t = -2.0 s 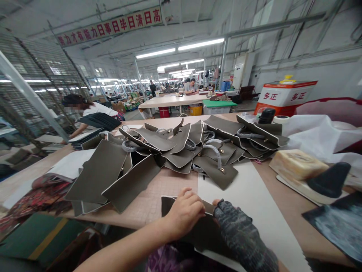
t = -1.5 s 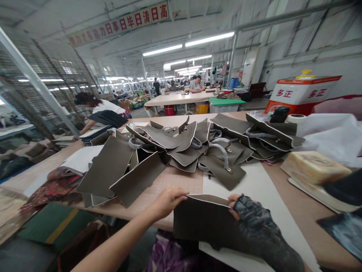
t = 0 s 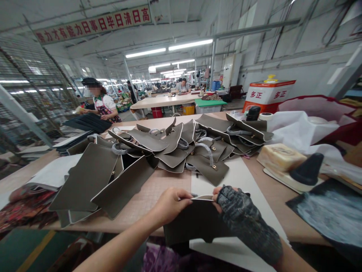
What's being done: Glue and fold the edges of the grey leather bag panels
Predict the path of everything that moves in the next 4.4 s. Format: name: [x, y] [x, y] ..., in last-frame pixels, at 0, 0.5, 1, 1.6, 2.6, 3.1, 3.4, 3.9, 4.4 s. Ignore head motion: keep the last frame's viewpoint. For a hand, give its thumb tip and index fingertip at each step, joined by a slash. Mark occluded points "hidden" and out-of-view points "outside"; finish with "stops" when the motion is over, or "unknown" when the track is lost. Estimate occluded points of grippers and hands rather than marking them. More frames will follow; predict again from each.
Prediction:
grey leather bag panel with handle: [198, 221] [201, 215] [206, 222] [208, 230] hidden hidden hidden hidden hidden
grey leather bag panel with handle: [208, 168] [208, 168] [208, 168] [208, 168] [208, 168] [211, 166] [195, 194] [217, 206] [218, 225]
left hand: [190, 203]/[194, 203] [184, 200]/[187, 200] [205, 203]/[207, 200] [212, 201]/[214, 207] [215, 183]/[213, 180] [203, 164]/[201, 169] [185, 191]/[182, 194] [211, 235]/[218, 230] [229, 217]/[225, 222]
right hand: [217, 199]/[213, 198] [231, 193]/[227, 186] [233, 195]/[226, 191] [228, 201]/[217, 204] unknown

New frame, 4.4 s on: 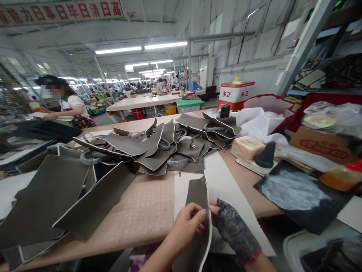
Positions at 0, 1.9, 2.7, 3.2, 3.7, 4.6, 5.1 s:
grey leather bag panel with handle: [197, 223] [185, 228] [189, 218] [187, 220] [190, 220] [185, 227] [183, 226]
left hand: [207, 212]/[204, 218] [169, 206]/[171, 195] [170, 208]/[176, 207] [172, 203]/[176, 210] [189, 201]/[189, 201] [178, 208]/[184, 196] [172, 206]/[176, 203]

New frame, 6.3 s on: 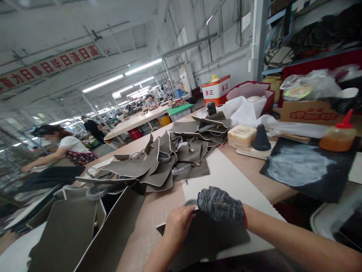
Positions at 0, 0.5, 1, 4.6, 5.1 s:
grey leather bag panel with handle: [205, 238] [198, 238] [183, 234] hidden hidden
grey leather bag panel with handle: [191, 153] [191, 153] [191, 153] hidden [177, 224]
left hand: [192, 214]/[196, 211] [185, 217]/[191, 216] [165, 218]/[168, 224] [163, 218]/[172, 215] [166, 231]/[173, 224]

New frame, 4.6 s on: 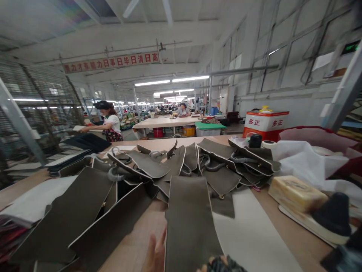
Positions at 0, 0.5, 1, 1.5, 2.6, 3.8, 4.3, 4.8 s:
grey leather bag panel with handle: hidden [192, 265] [191, 270] outside outside outside outside outside
left hand: [174, 242]/[182, 243] [177, 266]/[182, 257] [174, 260]/[162, 240] [189, 258]/outside [180, 241]/[180, 256] [177, 259]/[185, 255] [192, 258]/[202, 255] unknown

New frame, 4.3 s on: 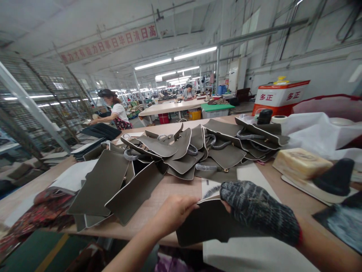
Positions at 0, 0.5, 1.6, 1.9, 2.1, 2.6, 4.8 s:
grey leather bag panel with handle: [208, 222] [213, 229] [221, 233] [210, 242] [212, 242] [211, 246] hidden
grey leather bag panel with handle: [221, 175] [221, 175] [221, 175] [221, 175] [221, 175] [221, 175] [197, 196]
right hand: [227, 196]/[226, 201] [223, 204]/[221, 203] [233, 198]/[231, 203] [221, 209]/[220, 211] [220, 210]/[221, 212] [221, 215]/[225, 220] [225, 203]/[218, 197]

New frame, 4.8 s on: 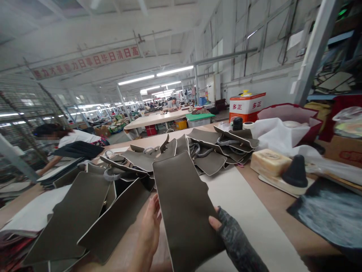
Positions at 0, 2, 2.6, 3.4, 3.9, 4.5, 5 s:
grey leather bag panel with handle: [186, 212] [210, 236] [203, 241] [201, 250] [192, 254] [195, 230] [205, 238]
left hand: [157, 199]/[166, 195] [189, 215]/[193, 212] [196, 204]/[195, 214] [199, 212]/[197, 219] [187, 219]/[185, 228] [191, 218]/[192, 228] [169, 218]/[173, 213]

